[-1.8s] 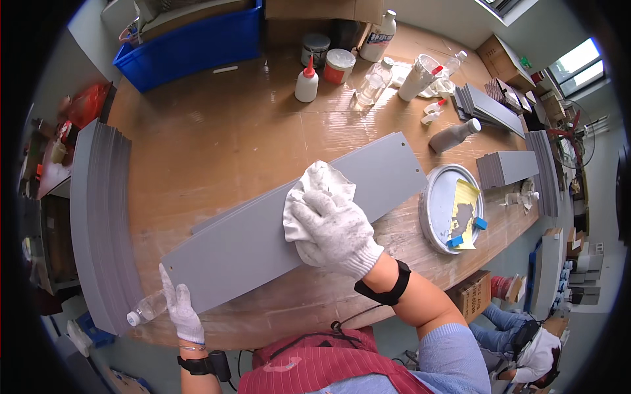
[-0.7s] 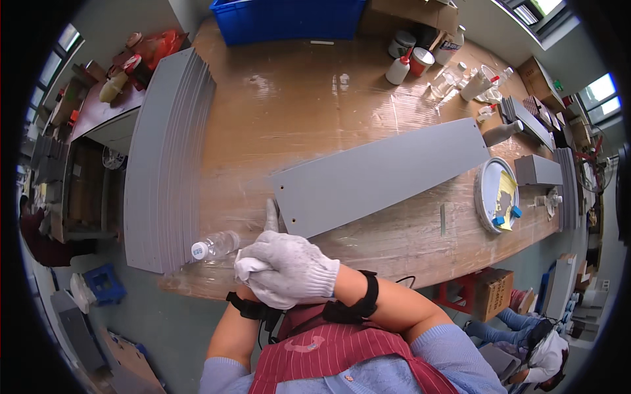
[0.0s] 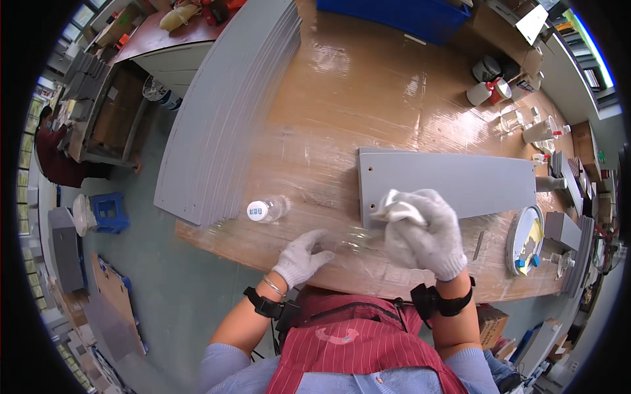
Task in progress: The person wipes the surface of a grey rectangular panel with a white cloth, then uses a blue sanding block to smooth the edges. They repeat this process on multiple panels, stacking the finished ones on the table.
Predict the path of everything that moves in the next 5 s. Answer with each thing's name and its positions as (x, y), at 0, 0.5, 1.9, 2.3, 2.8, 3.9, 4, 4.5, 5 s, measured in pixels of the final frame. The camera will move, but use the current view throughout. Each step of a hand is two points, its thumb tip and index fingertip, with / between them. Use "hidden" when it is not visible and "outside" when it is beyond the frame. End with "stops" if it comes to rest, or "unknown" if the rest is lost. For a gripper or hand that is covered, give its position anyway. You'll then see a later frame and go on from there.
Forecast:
white cloth: (398, 212) (474, 187) (476, 183) (468, 188) (411, 198) (406, 182) (368, 169) (443, 179) (508, 184)
grey rectangular panel: (456, 185) (456, 185) (456, 185) (456, 185) (451, 184) (450, 189) (455, 189) (463, 190) (470, 190)
clear plastic bottle with white printed cap: (269, 209) (289, 219) (283, 207) stops
left hand: (329, 254)/(321, 229) (305, 230)/(297, 202) (303, 222)/(272, 208) (373, 219)/(356, 183) (384, 226)/(362, 192) (379, 227)/(356, 187) (375, 227)/(352, 186) (357, 224)/(335, 187) (345, 224)/(326, 190)
right hand: (402, 225)/(398, 207) (476, 177)/(479, 166) (480, 174)/(482, 164) (477, 172)/(477, 165) (416, 207)/(409, 194) (408, 167)/(404, 162) (384, 175)/(380, 167) (456, 179)/(455, 174) (513, 180)/(513, 177)

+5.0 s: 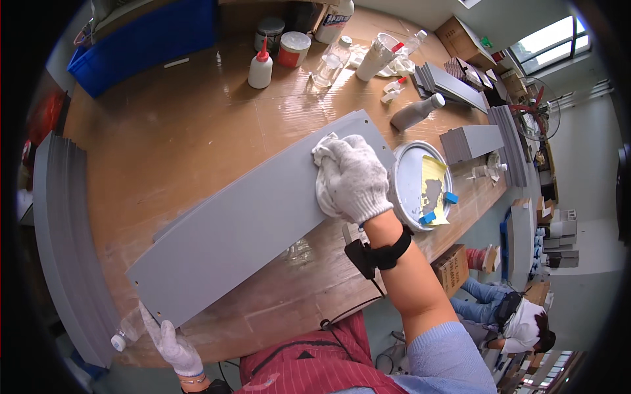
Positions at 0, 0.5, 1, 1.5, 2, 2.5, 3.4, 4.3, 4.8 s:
white cloth: (325, 167) (341, 158) (325, 182) (383, 175) (346, 148) (317, 179) (315, 209) (270, 334) (263, 363)
grey rectangular panel: (264, 217) (265, 213) (268, 208) (269, 207) (259, 213) (264, 212) (256, 226) (260, 226) (250, 229)
left hand: (165, 325)/(145, 298) (162, 325)/(144, 297) (159, 326)/(138, 301) (158, 323)/(137, 299) (161, 325)/(139, 302) (163, 326)/(140, 303) (183, 317)/(157, 291) (191, 305)/(171, 276) (173, 332)/(165, 306)
right hand: (330, 157)/(329, 153) (353, 146)/(352, 144) (335, 185)/(333, 182) (387, 157)/(386, 156) (343, 125)/(345, 122) (321, 159)/(320, 145) (301, 179)/(305, 171) (253, 306)/(250, 300) (238, 348)/(232, 329)

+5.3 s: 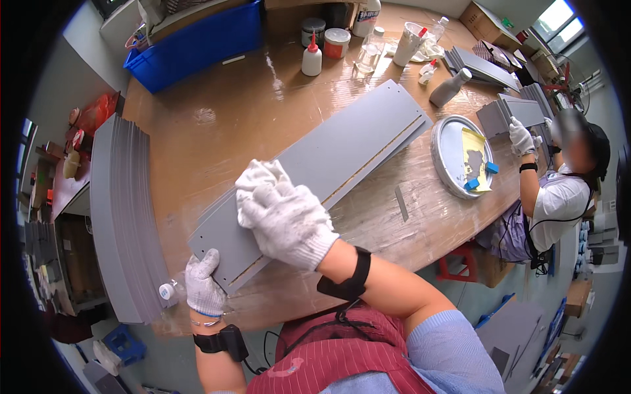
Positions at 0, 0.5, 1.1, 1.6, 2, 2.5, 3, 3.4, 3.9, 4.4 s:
white cloth: (258, 185) (304, 156) (314, 158) (458, 122) (334, 181) (294, 218) (356, 202) (329, 198) (350, 179) (365, 159)
grey rectangular panel: (315, 177) (312, 189) (325, 178) (322, 182) (316, 182) (303, 194) (288, 207) (303, 201) (309, 175) (310, 166)
left hand: (214, 250)/(218, 233) (214, 248)/(215, 236) (208, 248)/(207, 236) (210, 252)/(208, 237) (212, 250)/(208, 237) (220, 243)/(217, 234) (223, 240)/(220, 233) (222, 242)/(218, 232) (209, 241)/(207, 227) (201, 242)/(204, 230)
right hand: (268, 218)/(257, 198) (321, 171)/(306, 157) (315, 177)/(309, 159) (451, 95)/(448, 90) (317, 198)/(311, 194) (278, 229)/(277, 227) (340, 189)/(337, 185) (329, 213)/(321, 211) (341, 201)/(335, 197) (343, 172)/(341, 168)

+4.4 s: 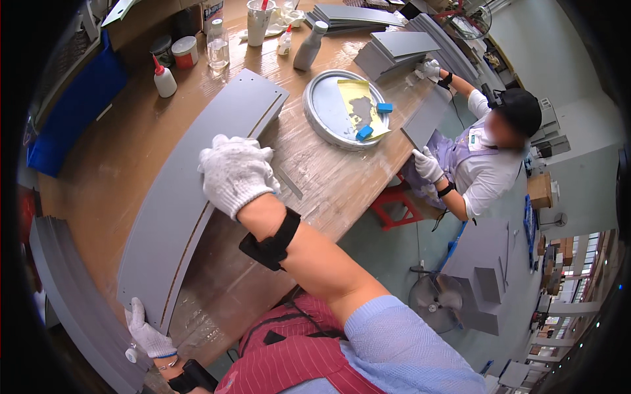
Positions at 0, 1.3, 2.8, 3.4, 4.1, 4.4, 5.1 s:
white cloth: (222, 163) (217, 142) (225, 136) (223, 132) (206, 180) (238, 110) (183, 214)
grey rectangular panel: (190, 187) (164, 187) (144, 189) (159, 189) (175, 189) (180, 196) (194, 213)
left hand: (133, 300)/(133, 288) (122, 298)/(126, 296) (109, 303)/(111, 305) unknown
right hand: (205, 184)/(205, 181) (198, 164)/(190, 148) (204, 146)/(199, 136) (203, 146)/(197, 137) (195, 200)/(184, 186) (221, 125)/(222, 126) (182, 216)/(182, 212)

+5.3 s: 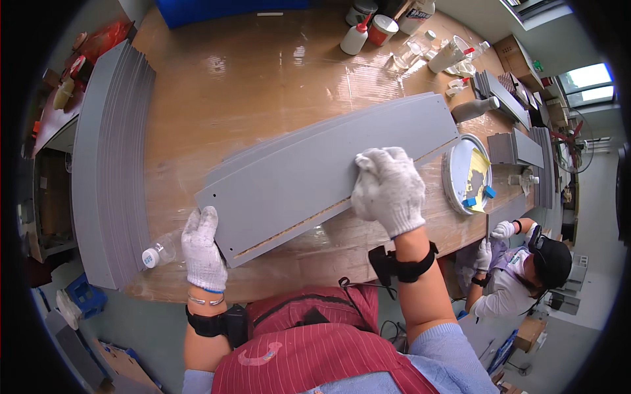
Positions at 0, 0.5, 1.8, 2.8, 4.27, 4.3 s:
white cloth: (367, 182) (399, 187) (415, 158) (441, 159) (430, 160) (421, 165)
clear plastic bottle with white printed cap: (164, 250) (164, 250) (164, 250) (164, 250) (154, 254) (151, 259)
left hand: (209, 205)/(217, 201) (211, 208)/(219, 203) (206, 210)/(211, 203) (188, 261)/(169, 253) (173, 265)/(142, 232) (170, 265)/(140, 237)
right hand: (359, 169)/(356, 165) (401, 168)/(401, 165) (414, 131)/(414, 132) (442, 133)/(445, 130) (435, 139)/(434, 134) (425, 147)/(424, 141)

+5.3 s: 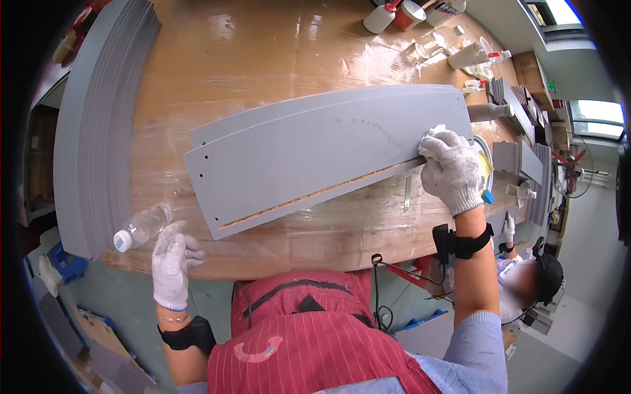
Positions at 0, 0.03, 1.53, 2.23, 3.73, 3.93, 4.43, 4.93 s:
white cloth: (434, 148) (436, 147) (370, 151) (244, 149) (269, 172) (248, 187) (338, 176) (399, 157)
grey rectangular panel: (333, 158) (333, 157) (316, 162) (316, 150) (278, 157) (266, 159) (288, 154) (304, 163)
left hand: (179, 236)/(181, 222) (184, 233)/(185, 216) (222, 219)/(214, 185) (230, 216)/(219, 178) (216, 204)/(230, 179) (180, 198)/(227, 180) (219, 207)/(223, 178) (206, 209)/(193, 174)
right hand: (433, 157)/(427, 149) (429, 158)/(423, 150) (367, 175)/(356, 170) (244, 161)/(236, 153) (260, 161)/(252, 156) (249, 193)/(234, 189) (326, 134)/(327, 130) (399, 104)/(403, 102)

